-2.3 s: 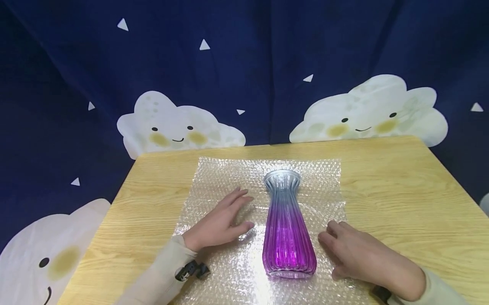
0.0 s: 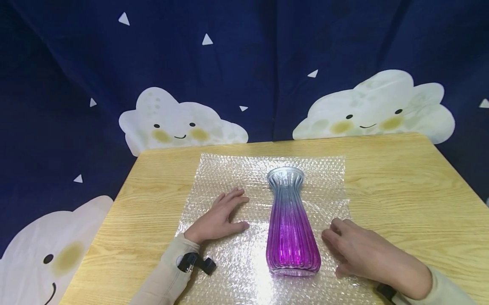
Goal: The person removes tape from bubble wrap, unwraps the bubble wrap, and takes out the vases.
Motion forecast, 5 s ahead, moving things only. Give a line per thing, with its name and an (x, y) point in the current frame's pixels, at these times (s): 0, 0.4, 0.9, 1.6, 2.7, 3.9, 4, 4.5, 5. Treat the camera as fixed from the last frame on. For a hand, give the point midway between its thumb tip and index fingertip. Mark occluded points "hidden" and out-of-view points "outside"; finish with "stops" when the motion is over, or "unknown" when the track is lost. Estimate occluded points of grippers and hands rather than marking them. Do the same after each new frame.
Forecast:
right hand: (336, 263) (335, 263) (333, 259) (331, 257) (327, 247) (319, 219) (318, 217) (317, 213) (311, 211)

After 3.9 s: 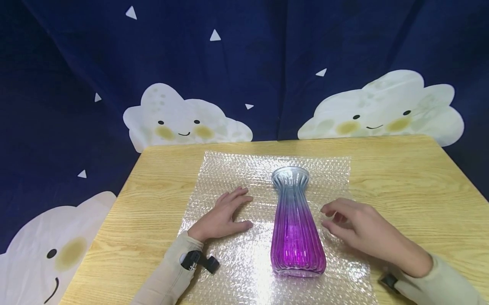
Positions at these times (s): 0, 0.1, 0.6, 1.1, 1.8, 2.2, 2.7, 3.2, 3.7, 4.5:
right hand: (325, 220) (324, 218) (322, 214) (317, 212) (313, 206) (311, 205) (310, 200) (310, 199) (307, 196) (303, 196)

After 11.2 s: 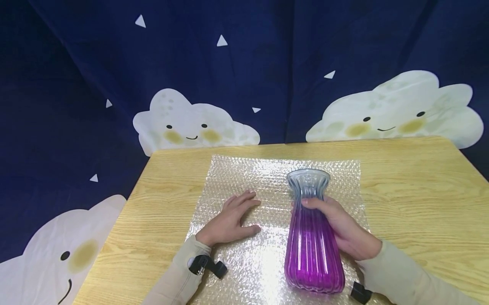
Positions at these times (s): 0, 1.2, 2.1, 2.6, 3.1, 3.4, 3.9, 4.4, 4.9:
purple and blue ribbed glass vase: (313, 232) (318, 227) (324, 220) (329, 214) (339, 202) (345, 196) (358, 185) (369, 176) (379, 171)
right hand: (303, 200) (313, 192) (323, 184) (329, 176) (337, 169) (341, 165) (355, 154) (368, 147) (380, 142)

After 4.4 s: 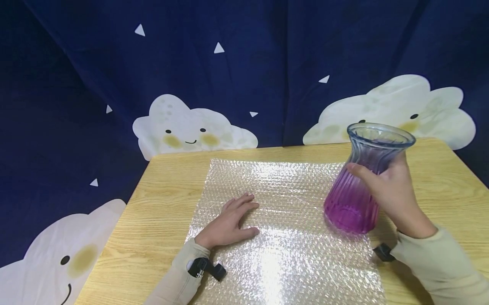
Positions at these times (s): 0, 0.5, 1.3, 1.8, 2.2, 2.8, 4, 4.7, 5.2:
purple and blue ribbed glass vase: (364, 178) (373, 173) (386, 166) (393, 162) (399, 160) (404, 159) stops
right hand: (362, 149) (373, 144) (388, 140) (396, 139) (403, 136) (411, 136) (415, 134) (410, 136) (409, 138)

